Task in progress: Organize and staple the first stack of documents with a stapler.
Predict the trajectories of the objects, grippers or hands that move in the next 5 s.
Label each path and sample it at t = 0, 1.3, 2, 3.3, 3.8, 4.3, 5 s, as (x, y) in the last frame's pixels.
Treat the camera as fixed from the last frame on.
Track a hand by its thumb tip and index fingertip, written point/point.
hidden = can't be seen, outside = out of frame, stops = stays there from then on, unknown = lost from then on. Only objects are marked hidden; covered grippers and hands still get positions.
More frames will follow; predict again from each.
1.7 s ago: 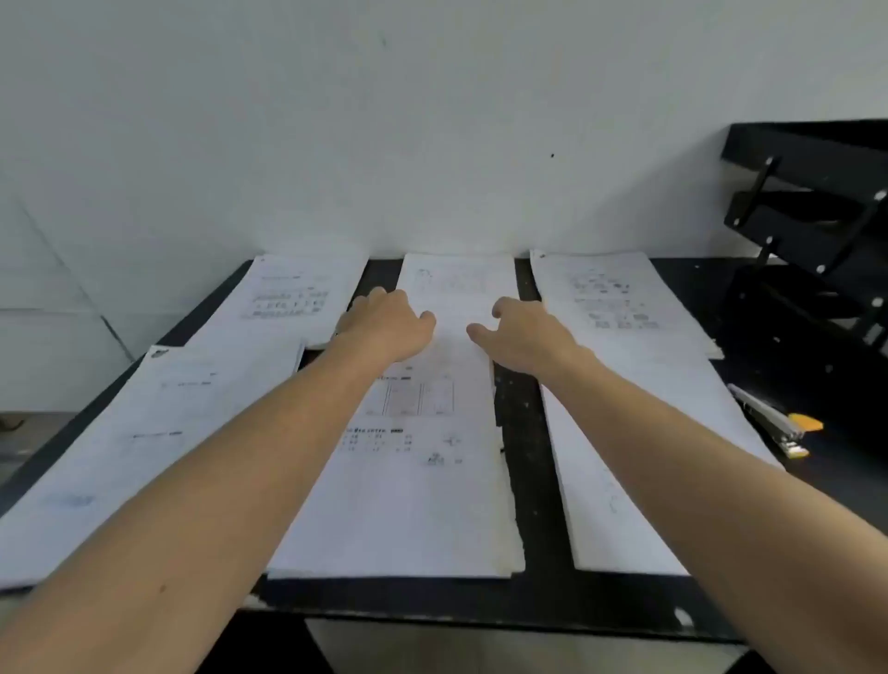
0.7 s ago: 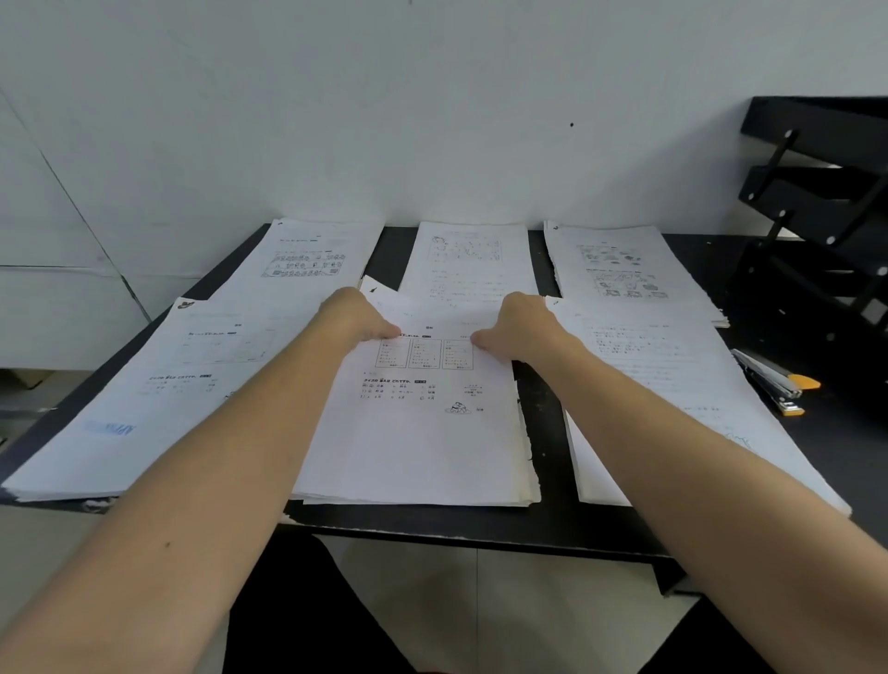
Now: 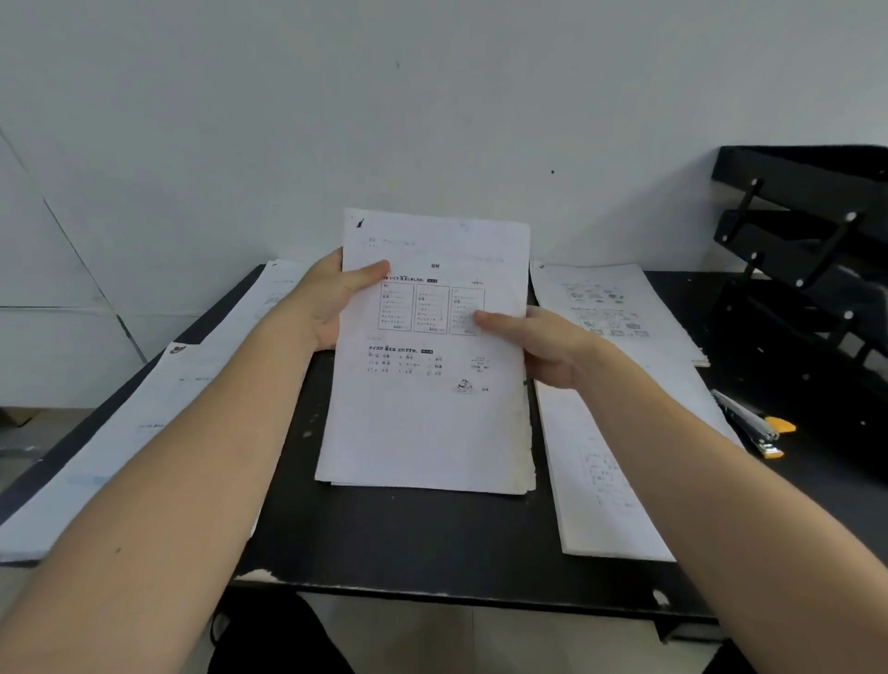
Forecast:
paper stack with printed tables: (430, 350) (469, 253) (465, 264) (460, 263) (446, 293) (442, 268) (454, 263)
left hand: (389, 269)/(388, 255) (429, 253)/(434, 239) (432, 264)/(427, 245) (412, 214)/(418, 205) (405, 208)/(416, 182) (393, 189)/(409, 195) (407, 229)/(410, 223)
right hand: (472, 320)/(466, 322) (504, 263)/(496, 249) (499, 271)/(491, 254) (539, 173)/(580, 145) (332, 185)/(364, 160) (409, 146)/(442, 137) (494, 267)/(489, 255)

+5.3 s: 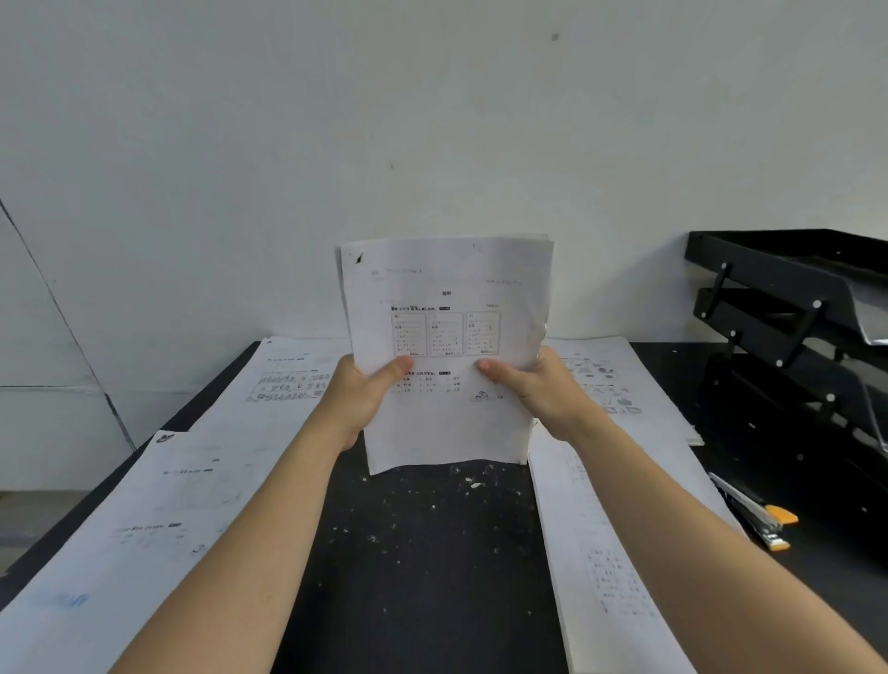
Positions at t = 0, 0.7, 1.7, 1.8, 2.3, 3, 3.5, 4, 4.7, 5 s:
paper stack with printed tables: (447, 353) (511, 333) (495, 349) (488, 357) (459, 361) (463, 378) (452, 380) (457, 380) (454, 390) (452, 390)
silver and orange stapler: (755, 511) hidden (647, 237) (614, 194) (414, 161) hidden hidden (388, 201) hidden hidden
left hand: (412, 357)/(410, 342) (477, 332)/(472, 314) (458, 334)/(456, 324) (450, 343)/(450, 333) (422, 353)/(426, 339) (423, 358)/(426, 348) (390, 332)/(419, 356) (379, 333)/(410, 336) (385, 342)/(410, 374) (384, 341)/(405, 374)
right hand: (482, 364)/(477, 352) (672, 432)/(658, 420) (628, 208)/(625, 220) (613, 152)/(606, 176) (423, 118)/(418, 151) (394, 142)/(382, 204) (414, 147)/(393, 207) (432, 147)/(398, 198) (409, 161)/(389, 216) (411, 165)/(391, 219)

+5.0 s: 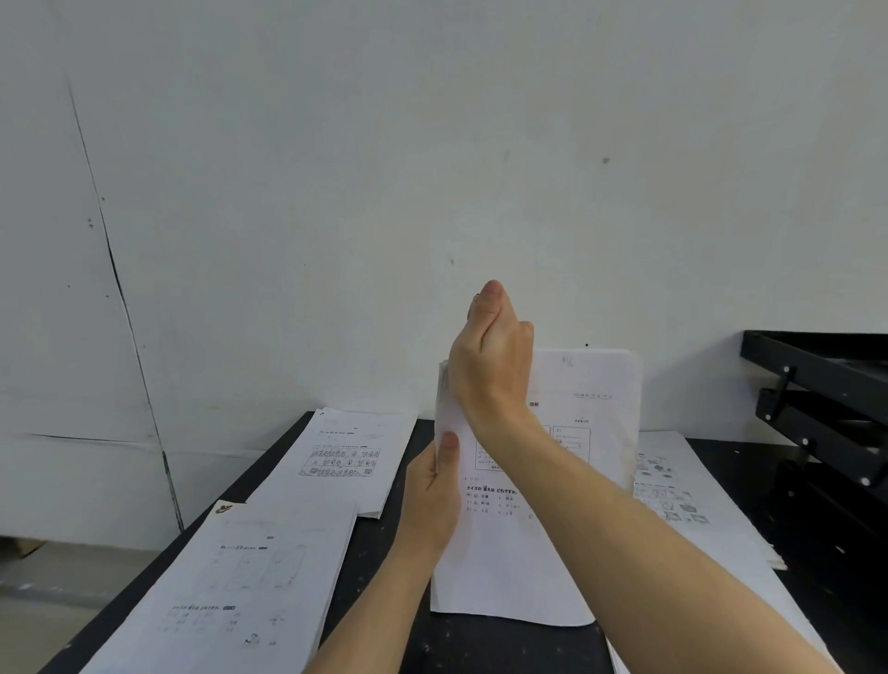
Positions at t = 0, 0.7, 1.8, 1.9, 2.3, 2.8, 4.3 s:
paper stack with printed tables: (518, 491) (529, 483) (499, 454) (502, 453) (496, 438) (561, 409) outside
silver and orange stapler: hidden hidden (622, 534) (628, 556) stops
left hand: (451, 435)/(472, 471) (455, 429)/(485, 438) (430, 405)/(458, 411) (432, 402)/(460, 407) (425, 388)/(451, 391) (522, 451)/(514, 425) (884, 355)/outside
right hand: (497, 286)/(473, 329) (566, 265)/(529, 294) (623, 516)/(624, 528) (621, 536)/(625, 542) (608, 422)/(557, 462) (632, 431)/(632, 412) outside

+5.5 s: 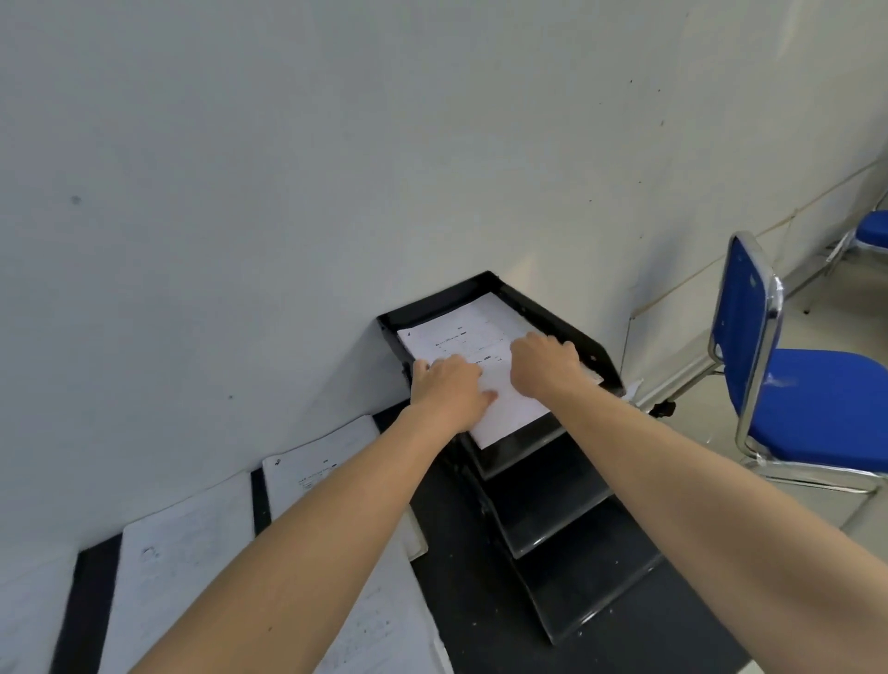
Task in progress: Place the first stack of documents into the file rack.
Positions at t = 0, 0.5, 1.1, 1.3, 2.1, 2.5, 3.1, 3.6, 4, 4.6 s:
paper stack with printed tables: (486, 359) (516, 370) stops
silver and orange stapler: (299, 638) (299, 638) (299, 638) (296, 650) (348, 617) (367, 605) outside stops
left hand: (495, 386)/(477, 372) (244, 462)/(233, 444) (254, 638)/(253, 640) (260, 657)/(246, 657) outside/(291, 647) outside/(218, 647) outside outside outside outside
right hand: (530, 363)/(523, 359) (278, 428)/(286, 408) (274, 619)/(304, 616) (292, 639)/(306, 637) (352, 592)/(369, 611) (372, 585)/(385, 580) (194, 658)/(194, 618) outside/(164, 649) outside/(175, 654) outside/(175, 663)

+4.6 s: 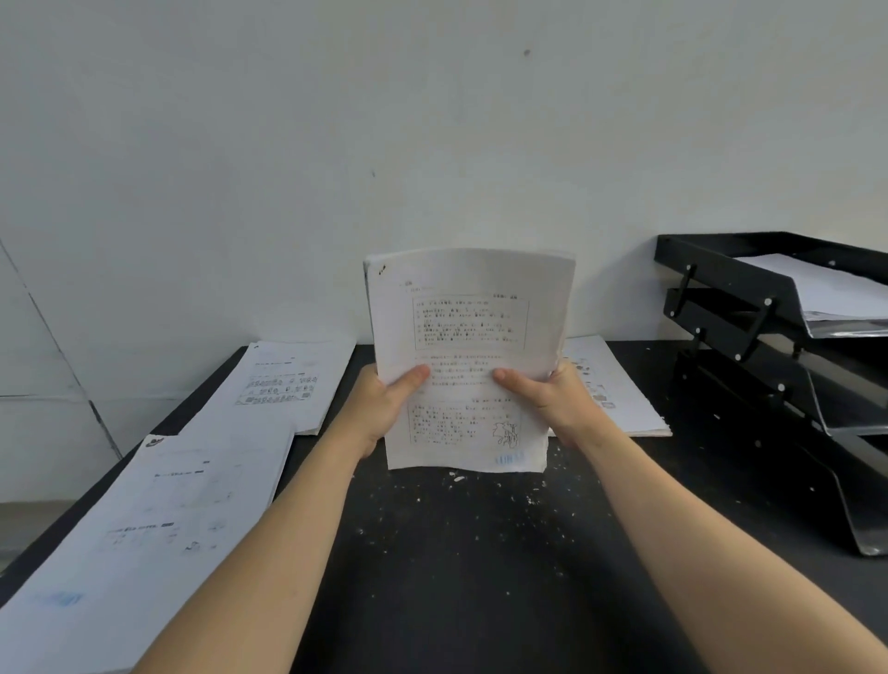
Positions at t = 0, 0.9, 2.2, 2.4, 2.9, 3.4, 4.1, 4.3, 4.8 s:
silver and orange stapler: (622, 452) (622, 452) (622, 452) (622, 452) (622, 452) (622, 452) (622, 462) (614, 463) (653, 194)
left hand: (430, 369)/(433, 351) (423, 304)/(429, 296) (426, 319)/(429, 311) (434, 374)/(435, 365) (429, 388)/(430, 378) (434, 387)/(433, 374) (420, 328)/(427, 320) stops
right hand: (497, 377)/(493, 357) (353, 275)/(378, 239) (518, 309)/(518, 308) (503, 362)/(503, 352) (497, 398)/(497, 378) (500, 400)/(498, 382) (591, 429)/(613, 413) (593, 458)/(612, 447) (642, 201)/(628, 221)

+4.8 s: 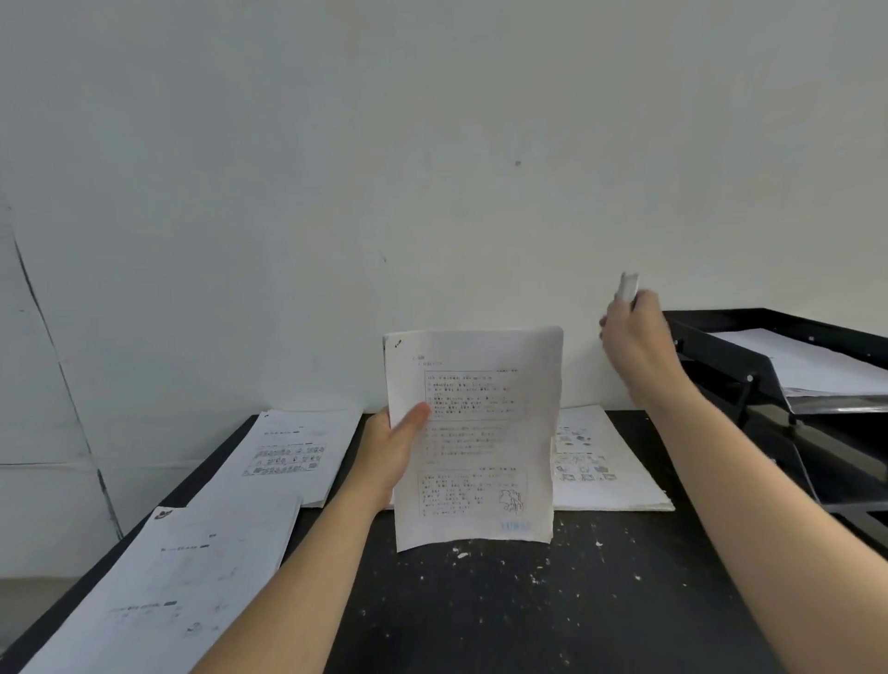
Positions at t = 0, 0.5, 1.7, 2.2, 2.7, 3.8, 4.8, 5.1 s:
silver and orange stapler: (624, 296) (442, 277) (399, 288) (406, 290) (404, 294) (406, 289) (566, 384) (557, 539)
paper stack with text and blue stamp: (473, 438) (471, 438) (472, 440) (469, 440) (467, 440) (463, 441) (428, 443) (435, 448)
left hand: (425, 403)/(434, 398) (426, 405)/(433, 399) (425, 406)/(436, 404) (425, 406)/(436, 405) (426, 404)/(435, 403) (430, 407)/(437, 403) (381, 396)/(383, 391) (389, 401)/(392, 397)
right hand: (620, 295)/(610, 310) (455, 242)/(443, 267) (392, 277)/(414, 291) (405, 278)/(417, 305) (405, 281)/(414, 310) (409, 281)/(415, 314) (561, 369)/(557, 391) (532, 494)/(548, 503)

